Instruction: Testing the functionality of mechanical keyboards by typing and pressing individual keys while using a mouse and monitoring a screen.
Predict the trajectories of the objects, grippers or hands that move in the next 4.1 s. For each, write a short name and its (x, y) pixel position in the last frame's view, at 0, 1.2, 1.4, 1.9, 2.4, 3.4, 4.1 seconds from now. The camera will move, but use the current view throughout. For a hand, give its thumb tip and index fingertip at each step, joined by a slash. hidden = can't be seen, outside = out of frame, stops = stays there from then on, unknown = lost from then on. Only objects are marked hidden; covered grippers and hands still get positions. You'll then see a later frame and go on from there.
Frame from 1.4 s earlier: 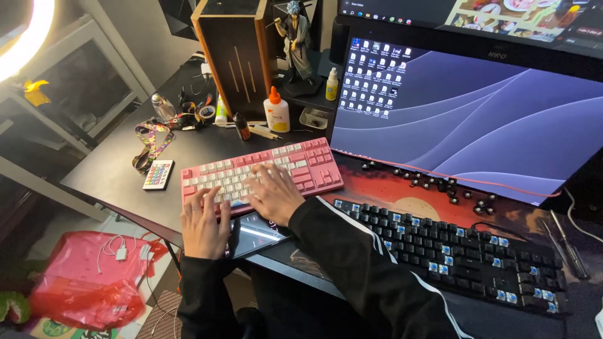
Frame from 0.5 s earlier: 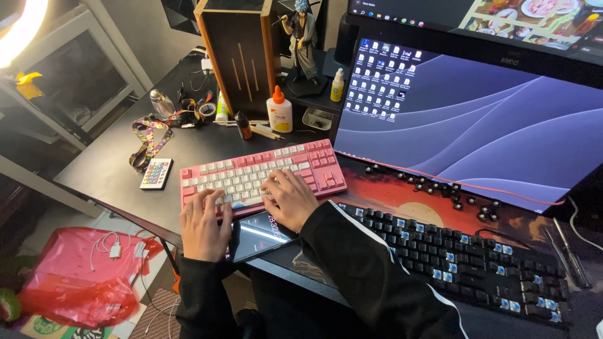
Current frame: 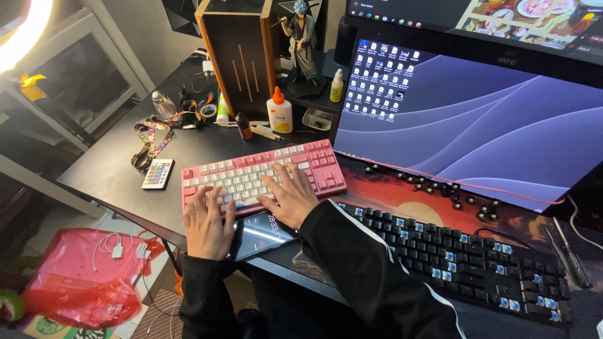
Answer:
left hand: (231, 204)/(220, 189) (242, 206)/(239, 189) (241, 205)/(240, 190) (238, 206)/(235, 190) (235, 208)/(224, 191) (221, 210)/(217, 191) (221, 211)/(223, 198)
right hand: (259, 199)/(265, 181) (255, 202)/(256, 194) (259, 198)/(262, 179) (258, 196)/(260, 174) (258, 198)/(259, 179) (245, 200)/(246, 181) (250, 204)/(256, 182)

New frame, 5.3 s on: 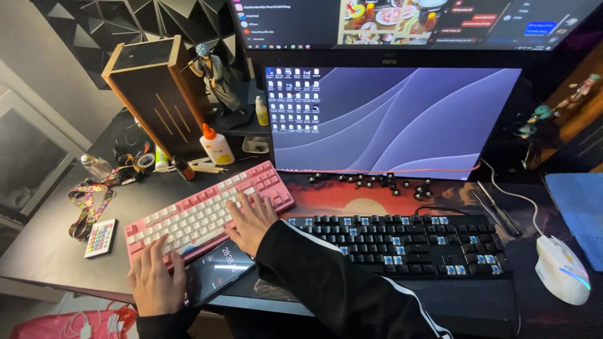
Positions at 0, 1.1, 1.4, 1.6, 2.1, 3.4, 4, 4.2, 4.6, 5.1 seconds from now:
black keycap: hidden hidden hidden hidden hidden (360, 195) (409, 212) (404, 215) hidden hidden
left hand: (176, 254)/(165, 237) (177, 257)/(169, 242) (201, 271)/(188, 251) (258, 304)/(256, 267) (325, 272)/(318, 243) (322, 268)/(316, 247) stops
right hand: (226, 230)/(230, 204) (200, 279)/(235, 276) (322, 308)/(294, 303) (360, 171)/(354, 165) (344, 182)/(340, 170) (361, 201)/(354, 191) (413, 217)/(406, 209) (409, 219)/(406, 213) (403, 219)/(390, 200) (369, 185)/(361, 177)

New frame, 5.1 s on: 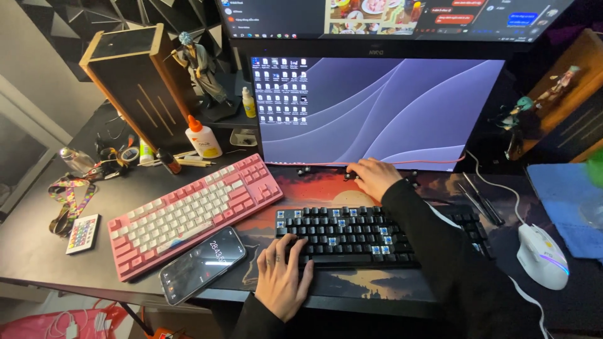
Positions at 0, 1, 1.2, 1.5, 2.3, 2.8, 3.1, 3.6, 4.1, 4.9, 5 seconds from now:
black keycap: (351, 173) (381, 199) (387, 214) (385, 223) (396, 223) (384, 239) stops
black keycap: hidden hidden hidden hidden hidden hidden hidden hidden hidden (389, 179) (407, 187)
right hand: (358, 179)/(350, 171) (384, 204)/(381, 197) (391, 222)/(387, 215) (391, 229)/(386, 221) (401, 229)/(401, 215) (390, 242)/(386, 232) (393, 244)/(388, 234) (385, 221)/(388, 223) (373, 180)/(366, 173) (391, 183)/(391, 179) (412, 192)/(411, 188)

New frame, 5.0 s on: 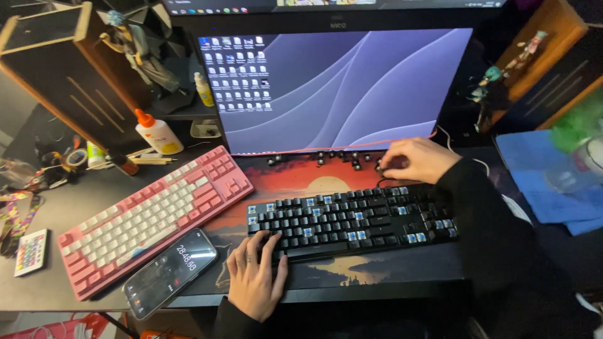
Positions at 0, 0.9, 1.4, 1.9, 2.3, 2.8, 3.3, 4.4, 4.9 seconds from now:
black keycap: (380, 169) (393, 188) hidden hidden hidden hidden hidden hidden hidden
black keycap: hidden hidden hidden hidden (342, 156) (339, 161) (400, 195) (403, 205) (403, 209)
right hand: (385, 174)/(384, 170) (396, 193)/(400, 190) (350, 169)/(355, 157) (348, 167)/(351, 157) (339, 160)/(343, 153) (341, 166)/(339, 159) (407, 201)/(400, 195) (407, 213)/(405, 212) (405, 216)/(404, 215)

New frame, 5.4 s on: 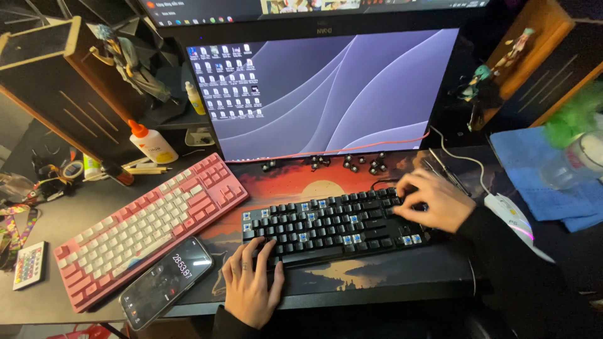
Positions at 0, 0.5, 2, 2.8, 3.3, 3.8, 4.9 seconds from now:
black keycap: hidden (374, 169) (409, 189) (396, 189) hidden hidden hidden
black keycap: hidden hidden hidden hidden (371, 163) (377, 186) (417, 197)
right hand: (395, 213)/(408, 217) (376, 174)/(370, 169) (413, 197)/(405, 185) (400, 196)/(397, 186) (377, 167)/(366, 159) (383, 191)/(373, 183) (423, 203)/(419, 193)

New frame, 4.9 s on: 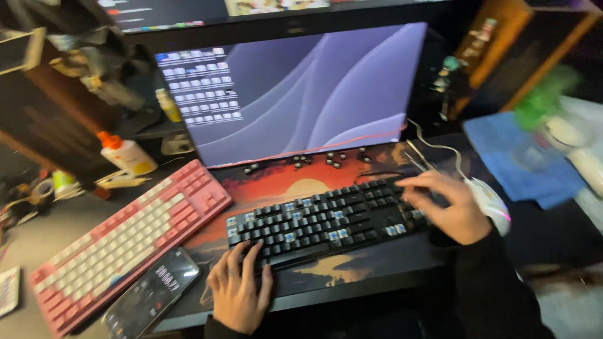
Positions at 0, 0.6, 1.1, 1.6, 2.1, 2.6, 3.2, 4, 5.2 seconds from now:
black keycap: (399, 189) (424, 209) (424, 210) (427, 209) (430, 209) (426, 213) hidden hidden hidden
right hand: (405, 195)/(401, 185) (426, 217)/(427, 204) (425, 215)/(426, 208) (426, 218)/(428, 216) (430, 220)/(428, 214) (429, 218)/(425, 208) (412, 204)/(415, 201) (355, 163)/(356, 158) (341, 227)/(347, 230)

